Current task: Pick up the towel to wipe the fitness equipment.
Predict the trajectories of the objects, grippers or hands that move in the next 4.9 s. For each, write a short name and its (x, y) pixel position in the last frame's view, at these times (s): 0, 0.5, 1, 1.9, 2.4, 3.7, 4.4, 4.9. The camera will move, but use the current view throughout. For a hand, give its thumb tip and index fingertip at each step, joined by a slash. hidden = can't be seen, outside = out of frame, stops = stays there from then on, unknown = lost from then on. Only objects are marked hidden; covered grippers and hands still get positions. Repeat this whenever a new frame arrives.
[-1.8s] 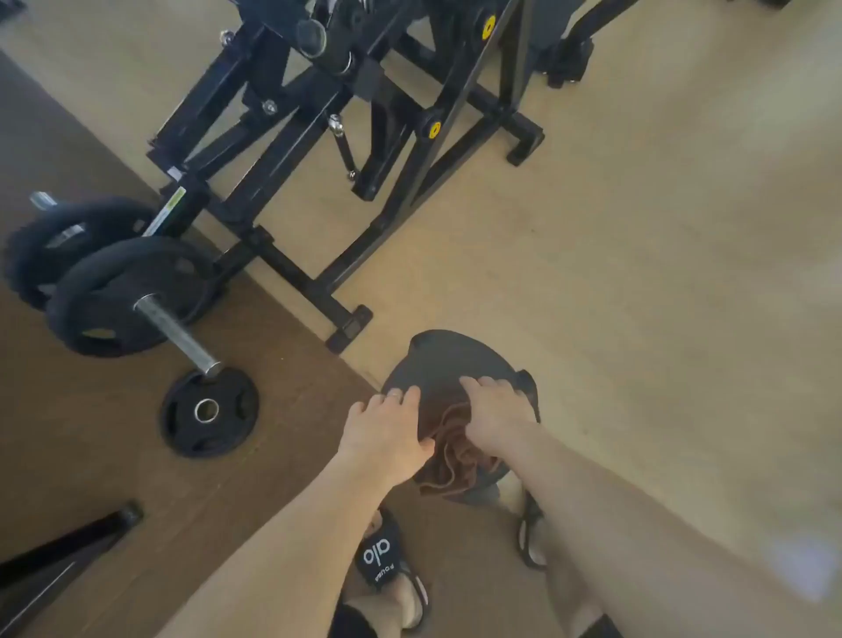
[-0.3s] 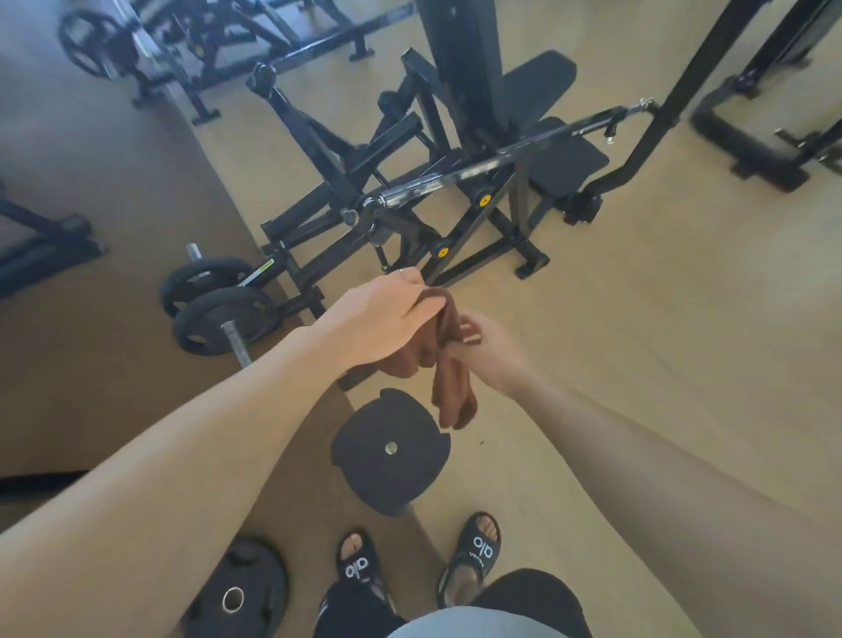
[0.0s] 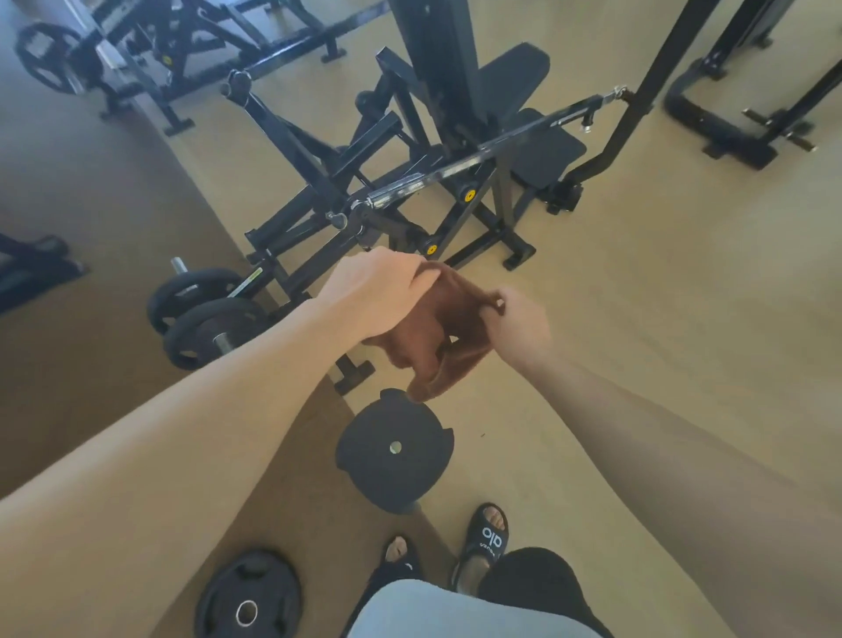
brown towel: (437, 326) (554, 268) (622, 189) (510, 87) (479, 42) (508, 41) (523, 42) (533, 50)
left hand: (431, 261)/(428, 260) (504, 243)/(509, 233) (615, 144)/(613, 147) (505, 26)/(508, 36) (455, 10)/(458, 8) (528, 26)/outside (506, 17)/(507, 5) (502, 62)/(502, 57)
right hand: (488, 301)/(485, 300) (568, 221)/(560, 226) (613, 103)/(602, 98) (526, 89)/(502, 85) (513, 37)/(521, 43) (510, 19)/(499, 19) (534, 34)/(518, 26) (535, 32)/(540, 17)

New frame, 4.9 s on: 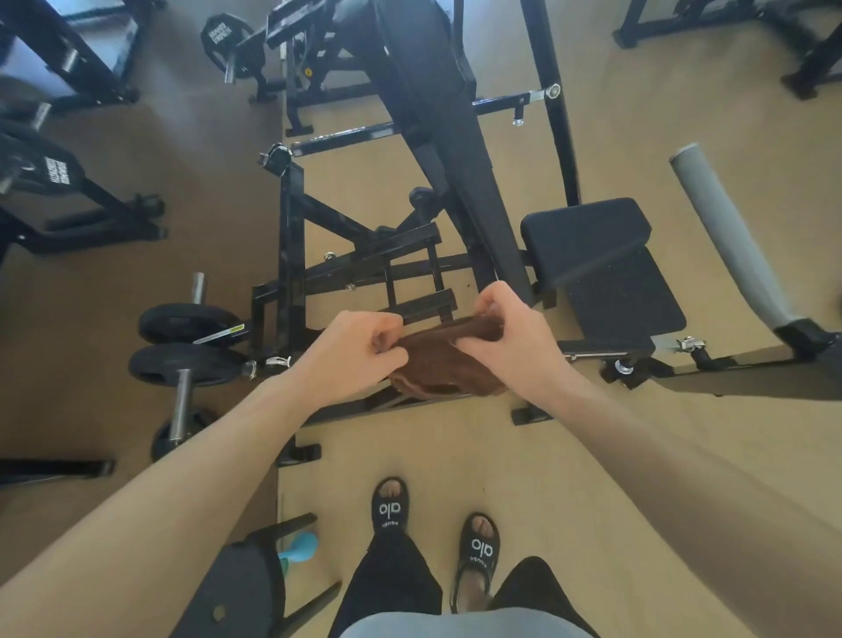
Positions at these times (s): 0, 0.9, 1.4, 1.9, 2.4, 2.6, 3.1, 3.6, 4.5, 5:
brown towel: (443, 358) (412, 362) (505, 352) (425, 357) (584, 351) (505, 352) (602, 345) (630, 352) (429, 352) (404, 355)
left hand: (400, 350)/(385, 356) (365, 352)/(366, 345) (364, 347)/(364, 351) (361, 362)/(363, 346) (466, 322)/(451, 345) (463, 322)/(450, 344) (463, 320)/(452, 343) (459, 322)/(451, 346) (308, 328)/(304, 328) (294, 329)/(300, 336)
right hand: (457, 334)/(475, 317) (401, 379)/(391, 336) (488, 370)/(485, 341) (401, 366)/(404, 348) (550, 365)/(562, 344) (470, 363)/(477, 344) (578, 331)/(583, 343) (633, 325)/(637, 343) (402, 339)/(415, 354) (373, 372)/(381, 351)

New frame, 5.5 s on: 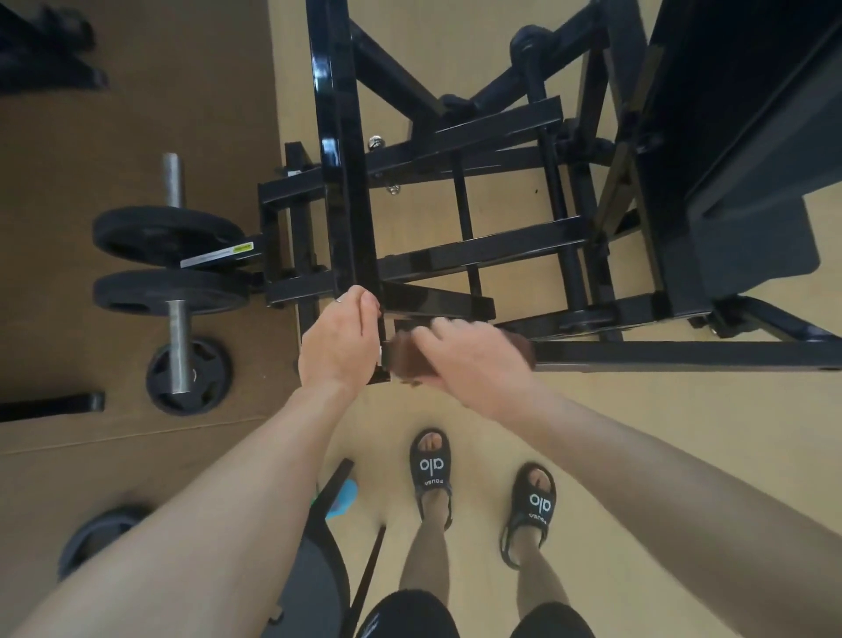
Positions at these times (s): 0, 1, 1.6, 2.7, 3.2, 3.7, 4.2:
brown towel: (454, 353) (465, 355) (676, 353) outside (828, 351) outside outside
left hand: (363, 294)/(372, 309) (368, 296)/(373, 314) (483, 293)/(468, 304) (677, 304)/(641, 335) (671, 302)/(635, 338) (675, 305)/(631, 342) (667, 306)/(628, 328)
right hand: (418, 373)/(417, 337) (425, 368)/(422, 338) (625, 372)/(628, 340) outside/(828, 330) (806, 383)/(789, 330) outside outside/(836, 329)

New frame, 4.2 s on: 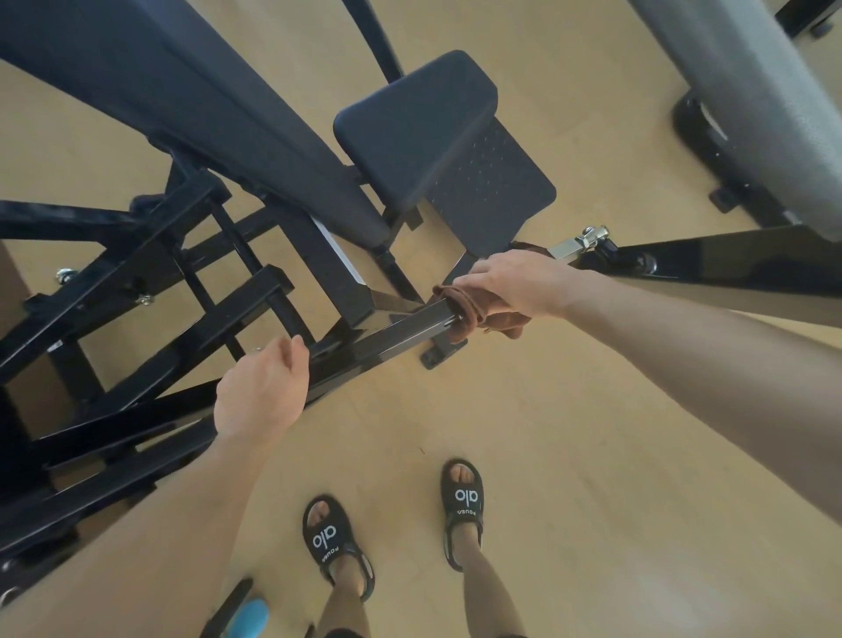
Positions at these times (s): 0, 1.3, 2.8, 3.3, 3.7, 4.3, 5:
brown towel: (487, 303) (517, 291) outside outside (800, 261) outside outside
left hand: (293, 337)/(289, 366) (290, 341)/(288, 379) outside outside outside outside outside
right hand: (484, 309)/(452, 283) (533, 303)/(491, 263) outside outside/(830, 213) (768, 223)/(745, 233) outside/(810, 242) outside

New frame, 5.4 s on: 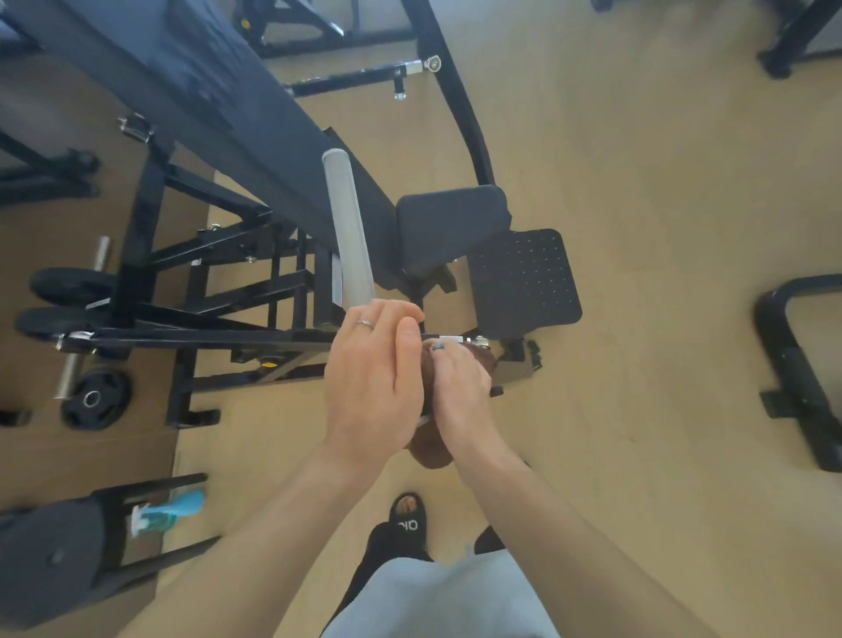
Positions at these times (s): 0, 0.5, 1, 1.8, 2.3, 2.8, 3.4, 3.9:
brown towel: (441, 401) (465, 402) (480, 400) (513, 366) (507, 382) (518, 375) (523, 372) (522, 366)
left hand: (395, 316)/(419, 322) (401, 320)/(418, 334) (414, 329)/(422, 345) (502, 361)/(487, 360) (490, 361)/(482, 361) (516, 365)/(506, 355) (529, 357)/(506, 361) (538, 353)/(513, 362)
right hand: (432, 352)/(417, 364) (444, 358)/(450, 368) (464, 353)/(460, 368) (498, 359)/(488, 357) (498, 359)/(483, 358) (505, 357)/(501, 360) (511, 356)/(508, 355) (513, 346)/(508, 349)

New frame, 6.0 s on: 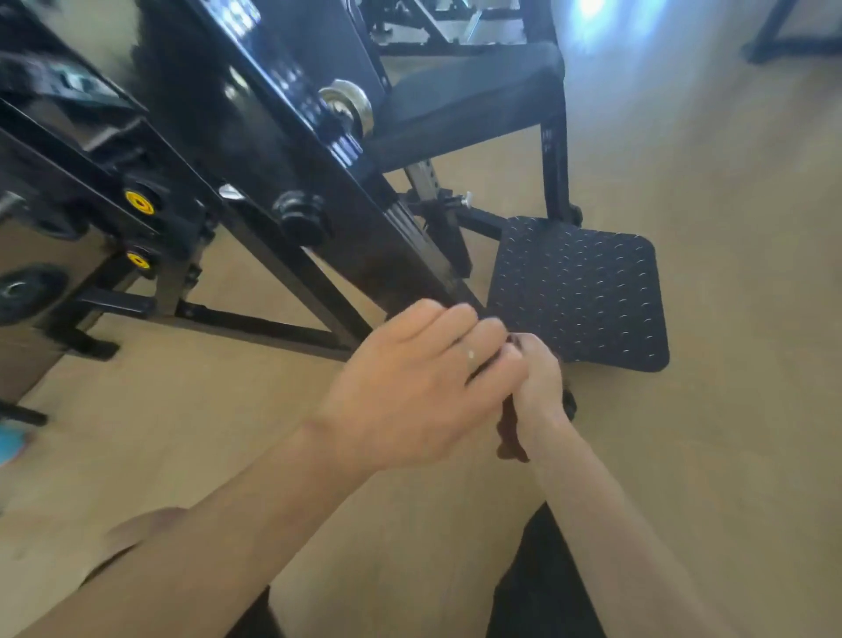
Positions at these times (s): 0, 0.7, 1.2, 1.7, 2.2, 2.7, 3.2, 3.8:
brown towel: (513, 414) (483, 389) (515, 368) (360, 363) (418, 353) (442, 341) (426, 341) (428, 339)
left hand: (484, 353)/(480, 335) (377, 287)/(393, 258) (346, 322)/(366, 296) (339, 356)/(343, 326) (362, 364)/(372, 328) (356, 363)/(364, 329) (355, 365)/(366, 327) (344, 361)/(353, 341)
right hand: (507, 337)/(492, 341) (521, 350)/(499, 330) (529, 379)/(531, 369) (355, 356)/(364, 346) (417, 346)/(423, 337) (434, 333)/(440, 328) (411, 340)/(415, 335) (418, 341)/(423, 332)

